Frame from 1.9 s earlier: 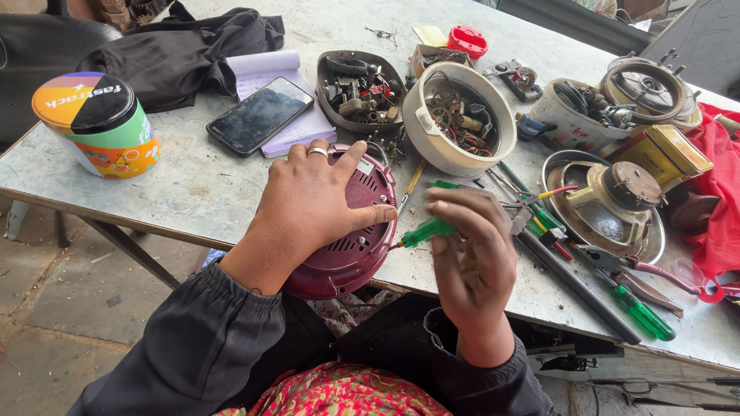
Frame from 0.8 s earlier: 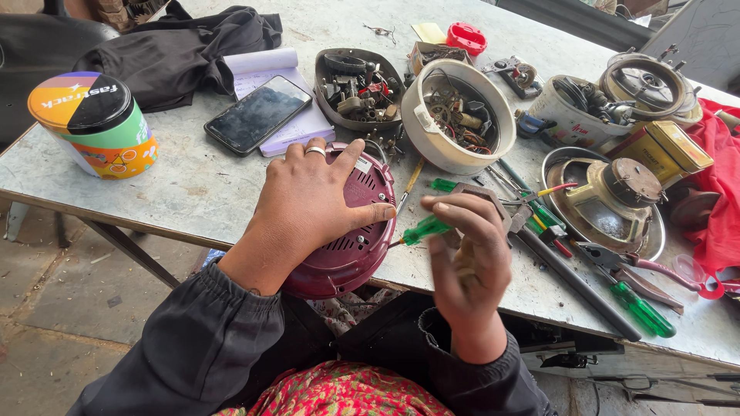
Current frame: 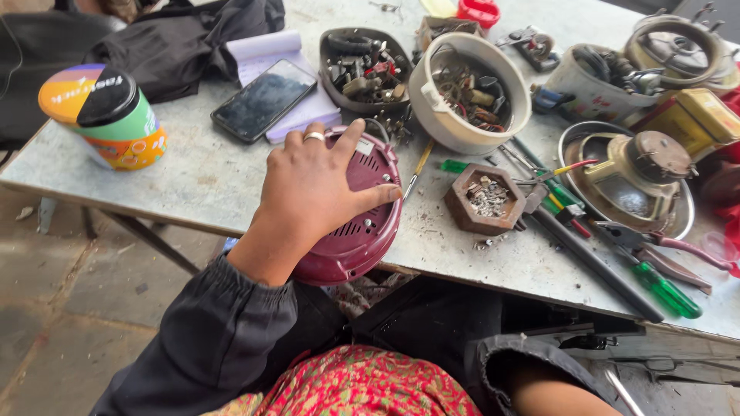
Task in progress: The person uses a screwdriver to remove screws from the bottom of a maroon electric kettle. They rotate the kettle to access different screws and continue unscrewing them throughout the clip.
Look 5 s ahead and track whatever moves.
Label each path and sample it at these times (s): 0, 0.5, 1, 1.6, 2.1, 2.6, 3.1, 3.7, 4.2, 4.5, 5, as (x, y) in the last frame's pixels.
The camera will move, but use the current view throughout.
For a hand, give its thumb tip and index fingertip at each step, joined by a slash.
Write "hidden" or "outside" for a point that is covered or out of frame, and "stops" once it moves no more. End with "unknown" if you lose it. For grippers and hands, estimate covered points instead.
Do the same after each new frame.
maroon electric kettle: (343, 208) (337, 213) (345, 216) (437, 202) (502, 228) (463, 199) (342, 168) (332, 176) (373, 198) stops
green-handled screwdriver with yellow collar: (630, 401) (428, 257) (430, 255) (458, 240) (441, 248) (424, 257) (475, 240) (484, 213) (503, 228) (472, 228) (472, 230)
left hand: (396, 198)/(353, 121) (341, 184)/(298, 116) (338, 226)/(293, 169) (485, 277)/(464, 155) (515, 315)/(568, 228) (453, 245)/(453, 147) (308, 178)/(275, 129) (302, 181)/(274, 136) (344, 205)/(325, 150) (347, 209)/(324, 151) (347, 208)/(319, 153)
right hand: (497, 289)/(520, 275) (402, 246)/(409, 208) (420, 232)/(407, 210) (443, 214)/(421, 195) (477, 202)/(456, 173) (424, 227)/(406, 216) (445, 219)/(428, 201) (480, 218)/(484, 196) (519, 226)/(561, 191) (495, 227)/(528, 204) (496, 231)/(535, 215)

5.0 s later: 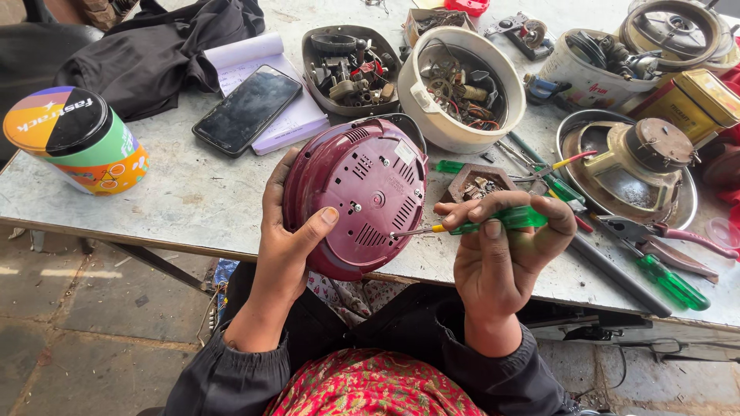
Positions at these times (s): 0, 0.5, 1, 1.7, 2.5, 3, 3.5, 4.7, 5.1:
maroon electric kettle: (356, 198) (356, 197) (353, 199) (358, 200) (364, 197) (372, 197) (365, 192) stops
green-handled screwdriver with yellow collar: (468, 224) (470, 230) (458, 235) (454, 244) (467, 233) (469, 233) (453, 243) (461, 243) (445, 241)
left hand: (330, 212)/(296, 152) (328, 205)/(300, 158) (383, 142)/(352, 81) (388, 172)/(386, 111) (387, 160)/(372, 103) (393, 165)/(383, 103) (388, 162)/(378, 102) (383, 155)/(370, 98) (389, 154)/(378, 96)
right hand: (495, 224)/(538, 203) (483, 226)/(533, 212) (453, 240)/(510, 210) (464, 256)/(491, 226) (474, 256)/(469, 225) (448, 243)/(457, 239) (470, 270)/(442, 228) (447, 258)/(438, 239) (463, 284)/(455, 256)

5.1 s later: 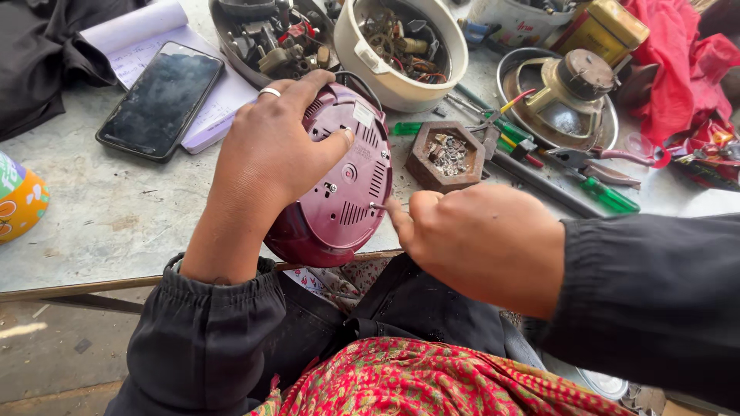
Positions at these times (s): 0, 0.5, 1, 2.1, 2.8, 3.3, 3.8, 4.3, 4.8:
maroon electric kettle: (330, 176) (332, 189) (336, 191) (337, 188) (338, 189) (342, 193) (345, 197) (342, 195) (339, 195)
green-handled screwdriver with yellow collar: (419, 211) (471, 175) (472, 169) (463, 175) (458, 173) (458, 159) (457, 168) (448, 170) (437, 164)
left hand: (347, 135)/(323, 74) (343, 150)/(320, 90) (358, 157)/(337, 93) (363, 156)/(341, 93) (372, 156)/(344, 96) (377, 160)/(348, 94) (379, 165)/(350, 91) (374, 161)/(347, 93) (370, 164)/(342, 96)
right hand: (443, 248)/(429, 224) (468, 198)/(455, 173) (466, 181)/(456, 163) (461, 179)/(452, 175) (451, 171)/(468, 193) (450, 155)/(474, 171) (446, 179)/(448, 186) (476, 189)/(442, 154) (458, 176)/(465, 167)

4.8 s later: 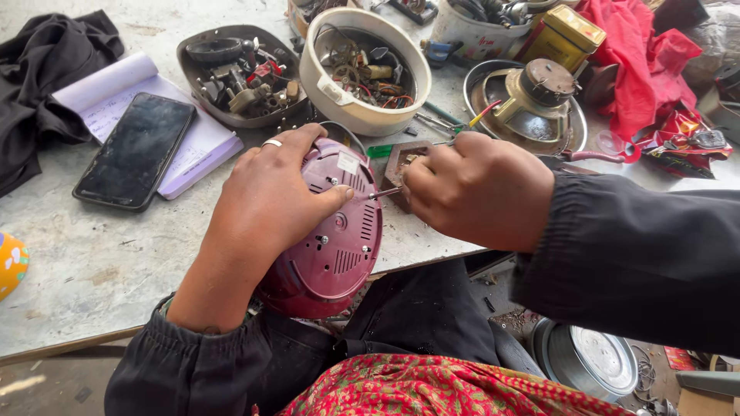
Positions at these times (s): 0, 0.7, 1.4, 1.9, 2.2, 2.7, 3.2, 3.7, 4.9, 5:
green-handled screwdriver with yellow collar: (414, 186) (425, 178) (435, 192) (435, 196) (438, 196) (432, 196) (432, 195) (431, 191) (434, 183) (438, 176)
right hand: (435, 197)/(442, 187) (455, 171)/(461, 165) (440, 201)/(452, 188) (449, 205)/(443, 192) (442, 202)/(456, 194) (447, 202)/(445, 186) (434, 208)/(454, 191) (435, 206)/(455, 190) (453, 202)/(424, 175) (453, 185)/(429, 161)

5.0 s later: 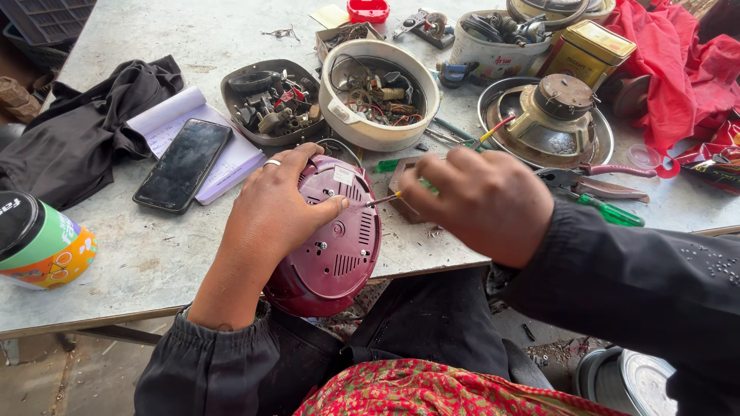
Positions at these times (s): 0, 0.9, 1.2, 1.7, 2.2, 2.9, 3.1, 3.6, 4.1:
green-handled screwdriver with yellow collar: (419, 190) (417, 172) (425, 172) (424, 173) (428, 182) (426, 173) (425, 175) (429, 174) (403, 211)
right hand: (435, 198)/(409, 176) (436, 157)/(456, 116) (459, 161)/(477, 126) (470, 165)/(477, 131) (452, 158)/(472, 138) (463, 164)/(476, 130) (453, 164)/(473, 134) (463, 170)/(485, 132) (370, 208)/(378, 201)

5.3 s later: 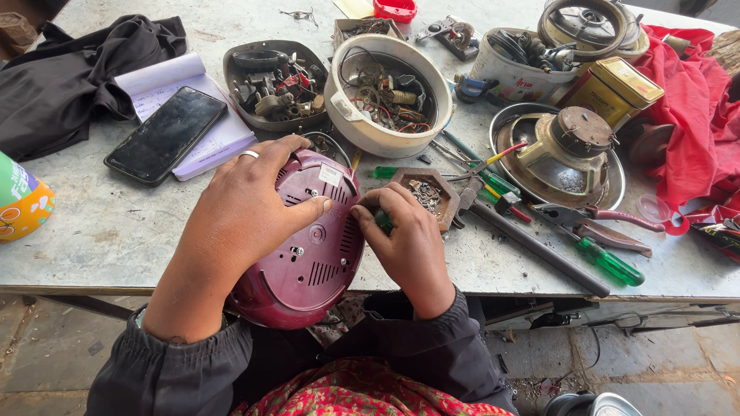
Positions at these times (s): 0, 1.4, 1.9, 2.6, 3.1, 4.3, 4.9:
green-handled screwdriver with yellow collar: (383, 221) (383, 221) (385, 221) (450, 239) (435, 213) (432, 212) (422, 207)
right hand: (355, 212)/(364, 205) (353, 211)/(365, 206) (357, 211)/(365, 205) (481, 244)/(505, 244) (466, 206)/(487, 210) (456, 198)/(492, 183) (443, 212)/(505, 181)

